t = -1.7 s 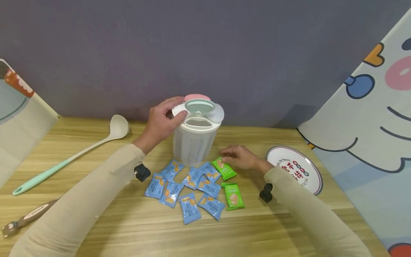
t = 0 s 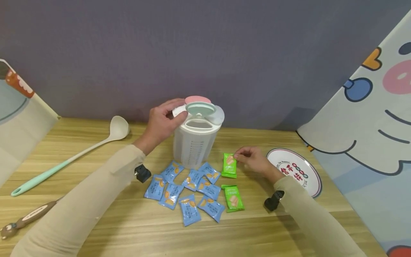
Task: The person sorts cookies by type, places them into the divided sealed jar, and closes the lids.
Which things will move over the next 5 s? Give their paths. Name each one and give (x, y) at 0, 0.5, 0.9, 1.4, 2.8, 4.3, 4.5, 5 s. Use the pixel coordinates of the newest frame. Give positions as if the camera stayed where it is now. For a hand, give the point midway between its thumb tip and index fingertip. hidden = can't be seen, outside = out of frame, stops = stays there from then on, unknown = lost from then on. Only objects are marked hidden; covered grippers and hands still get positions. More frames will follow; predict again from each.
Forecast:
green cookie packet: (229, 165) (236, 158) (238, 150) (237, 136) (212, 111) (193, 155) stops
right hand: (237, 157) (246, 150) (250, 145) (252, 131) (230, 108) (223, 124) (227, 130) (233, 156)

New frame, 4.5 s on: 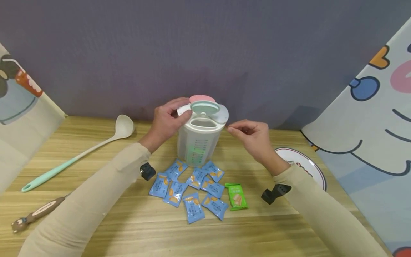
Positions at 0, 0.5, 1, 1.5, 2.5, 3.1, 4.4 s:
green cookie packet: (236, 196) (236, 196) (236, 196) (237, 197) (243, 197) (252, 189) (250, 165)
right hand: (231, 129) (237, 155) (239, 179) (241, 188) (248, 189) (257, 180) (258, 157)

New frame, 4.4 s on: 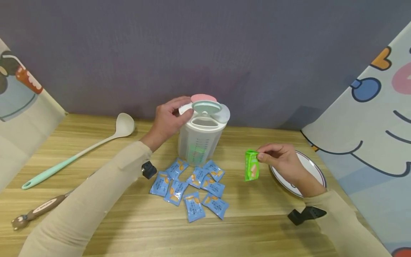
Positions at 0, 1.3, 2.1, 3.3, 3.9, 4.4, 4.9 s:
green cookie packet: (252, 165) (233, 123) (216, 111) (209, 119) (208, 118) (204, 127) (200, 145)
right hand: (260, 157) (248, 117) (232, 105) (221, 115) (220, 115) (220, 116) (224, 118)

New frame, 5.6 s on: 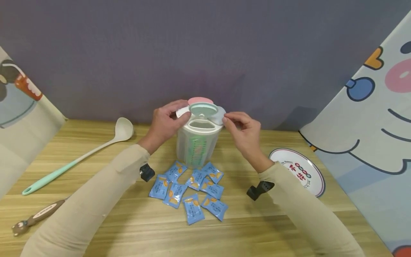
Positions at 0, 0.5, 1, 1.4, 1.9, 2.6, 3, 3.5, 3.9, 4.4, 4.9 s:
right hand: (228, 118) (220, 111) (219, 112) (219, 116) (219, 122) (215, 119) (215, 121) (214, 122) (214, 123) (225, 109) (217, 113)

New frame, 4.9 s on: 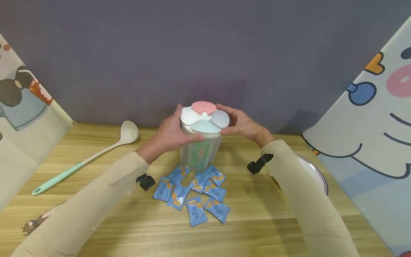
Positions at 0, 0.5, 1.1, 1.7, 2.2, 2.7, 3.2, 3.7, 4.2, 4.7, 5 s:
green cookie packet: (199, 159) (198, 158) (194, 157) (189, 156) (188, 154) stops
green cookie packet: (202, 150) (200, 150) (196, 148) (190, 146) (189, 145) stops
left hand: (192, 119) (192, 118) (189, 118) (185, 117) (182, 114) (192, 116) (191, 118) (187, 119) (190, 109) (195, 114) (194, 114)
right hand: (219, 117) (223, 119) (225, 123) (227, 127) (226, 128) (226, 118) (226, 122) (224, 125) (227, 121) (220, 126) (220, 128)

